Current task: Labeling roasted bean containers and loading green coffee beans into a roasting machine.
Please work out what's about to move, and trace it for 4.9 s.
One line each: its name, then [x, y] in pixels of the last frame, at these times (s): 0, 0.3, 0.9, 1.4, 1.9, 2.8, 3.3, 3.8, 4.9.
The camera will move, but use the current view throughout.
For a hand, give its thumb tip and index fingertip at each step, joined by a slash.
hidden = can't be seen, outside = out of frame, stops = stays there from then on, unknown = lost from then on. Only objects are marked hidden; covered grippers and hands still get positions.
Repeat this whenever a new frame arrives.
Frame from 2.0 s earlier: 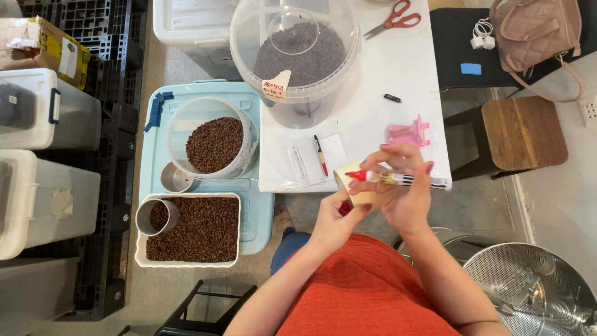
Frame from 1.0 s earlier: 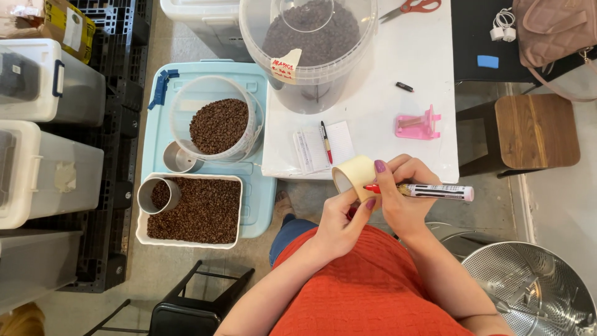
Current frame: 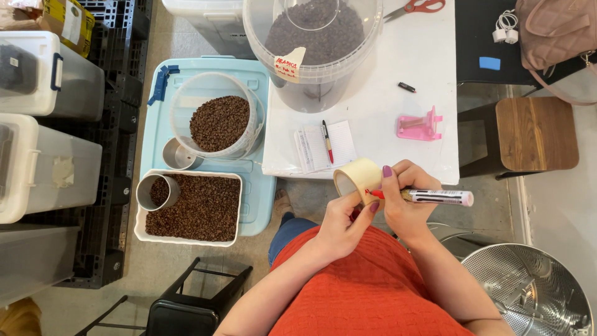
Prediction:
masking tape roll: [358, 180] [359, 181] [308, 141] [256, 85] [253, 74] [254, 74] [252, 74] stops
red marker with white barrel: [422, 196] [422, 197] [352, 110] [282, 31] [282, 51] [281, 53] [283, 53] [285, 52] [295, 36]
red marker cap: [333, 194] [322, 183] [302, 163] [250, 105] [250, 95] [250, 95] [249, 94] stops
left hand: [374, 203]/[376, 214] [376, 204]/[376, 214] [319, 150]/[321, 151] [267, 90]/[265, 84] [266, 81]/[266, 77] [267, 81]/[267, 78] [265, 79]/[265, 76] [265, 79]/[265, 76] [263, 74]/[263, 75]
right hand: [385, 167]/[400, 195] [388, 167]/[400, 195] [329, 86]/[334, 111] [253, 14]/[268, 38] [258, 44]/[272, 55] [264, 45]/[277, 59] [265, 43]/[278, 58] [268, 44]/[280, 60] [274, 21]/[286, 42]

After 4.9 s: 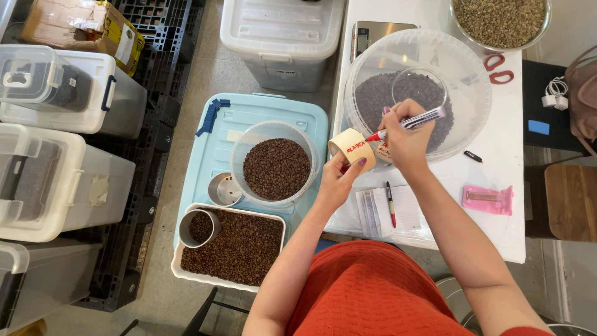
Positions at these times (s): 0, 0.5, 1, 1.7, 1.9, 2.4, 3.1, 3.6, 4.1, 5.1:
red marker with white barrel: [407, 124] [399, 131] [407, 123] [390, 135] [391, 136] stops
right hand: [385, 106]/[396, 127] [378, 110]/[390, 130] [391, 99]/[399, 120] [363, 125]/[380, 139] [366, 124]/[381, 139] [372, 118]/[385, 136] [374, 118]/[389, 135] [371, 121]/[386, 139] [372, 119]/[386, 137] [376, 116]/[388, 139]

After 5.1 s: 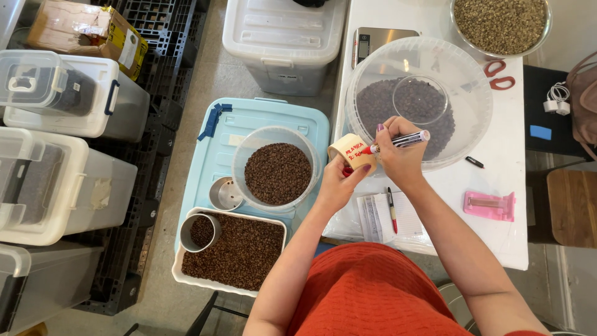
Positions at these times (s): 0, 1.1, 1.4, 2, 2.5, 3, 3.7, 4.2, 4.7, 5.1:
right hand: [378, 123]/[390, 146] [381, 126]/[393, 148] [390, 115]/[396, 137] [387, 120]/[396, 144] [387, 122]/[397, 147] [377, 129]/[392, 149] [370, 137]/[387, 156] [373, 136]/[391, 155] [378, 132]/[394, 152] [381, 130]/[395, 152]

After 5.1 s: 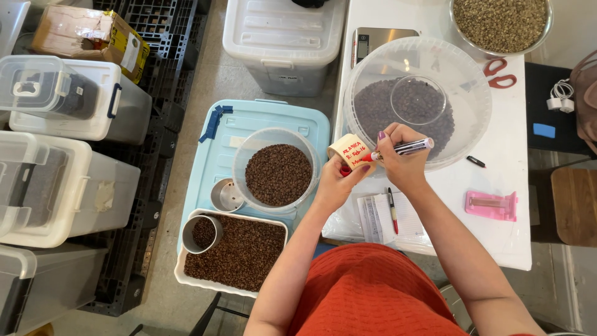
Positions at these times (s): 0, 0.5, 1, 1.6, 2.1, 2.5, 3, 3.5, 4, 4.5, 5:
masking tape roll: [352, 155] [352, 156] [351, 156] [347, 160] [364, 193] [393, 213] [423, 215] [410, 221] [411, 226] [416, 224] [444, 202]
red marker with white barrel: [398, 150] [402, 148] [408, 145] [389, 164] [402, 213] [435, 238] [509, 223] [459, 209] [440, 182] stops
red marker cap: [344, 172] [344, 171] [344, 171] [355, 181] [391, 195] [421, 208] [462, 224] [444, 209] [444, 202] [445, 195] [445, 195]
left hand: [370, 165]/[363, 156] [368, 166]/[362, 156] [369, 167]/[361, 156] [370, 179]/[364, 168] [388, 214]/[381, 208] [415, 238]/[409, 228] [444, 234]/[430, 216] [423, 234]/[410, 213] [420, 237]/[406, 213] [428, 241]/[413, 214] [452, 216]/[446, 193]
right hand: [379, 131]/[393, 154] [382, 127]/[396, 151] [392, 121]/[403, 144] [368, 148]/[372, 166] [375, 218]/[382, 211] [420, 238]/[419, 233] [505, 210]/[501, 212] [446, 206]/[447, 204] [431, 179]/[435, 182] [456, 149]/[459, 139] [499, 90]/[497, 83]

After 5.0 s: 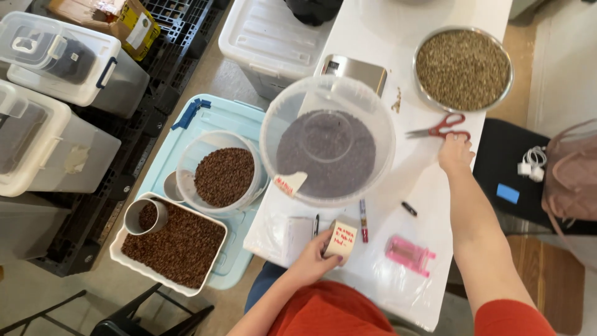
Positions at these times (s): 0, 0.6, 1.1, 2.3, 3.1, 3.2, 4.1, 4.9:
masking tape roll: [340, 242] [360, 221] [354, 240] [344, 271] [343, 284] [337, 288] [340, 291] [340, 294]
red-handled scissors: [440, 130] [434, 141] [419, 168] [375, 273] [350, 284] [346, 287] [360, 264] [378, 256]
left hand: [342, 257]/[346, 234] [358, 233]/[364, 226] [356, 256]/[357, 230] [343, 296]/[349, 268] [342, 299]/[341, 255] [341, 290]/[337, 253] [349, 298]/[352, 272] [347, 299]/[353, 277]
right hand: [448, 145]/[449, 138] [448, 147]/[444, 141] [427, 186]/[432, 177] [362, 276]/[374, 277] [350, 286]/[360, 283] [350, 286]/[359, 286] [355, 285]/[364, 274] [366, 277]/[376, 263]

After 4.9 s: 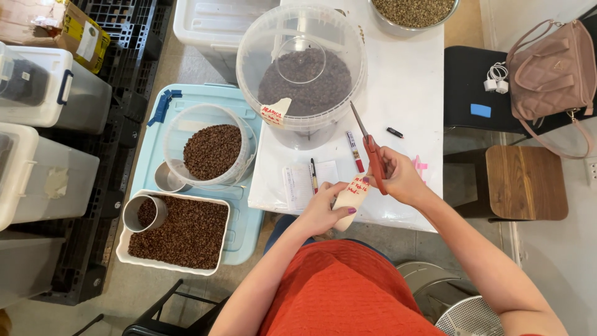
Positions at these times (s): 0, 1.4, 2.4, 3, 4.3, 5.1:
masking tape roll: [346, 207] [332, 208] [333, 213] [341, 178] [337, 170] [337, 170]
red marker with white barrel: [354, 151] [354, 151] [354, 151] [354, 151] [380, 119] [343, 154]
red-handled scissors: [370, 149] [381, 201] [376, 202] [374, 192] stops
masking tape label with red writing: [357, 187] [345, 181] [345, 185] [348, 158] [336, 177] [218, 235]
left hand: [354, 209]/[354, 190] [341, 177]/[345, 179] [342, 202]/[345, 181] [341, 185]/[346, 151] [337, 196]/[333, 171] [217, 249]/[217, 237]
right hand: [366, 183]/[371, 169] [384, 236]/[395, 217] [385, 232]/[398, 217] [378, 210]/[391, 205] [378, 132]/[386, 111] [258, 214]/[248, 201]

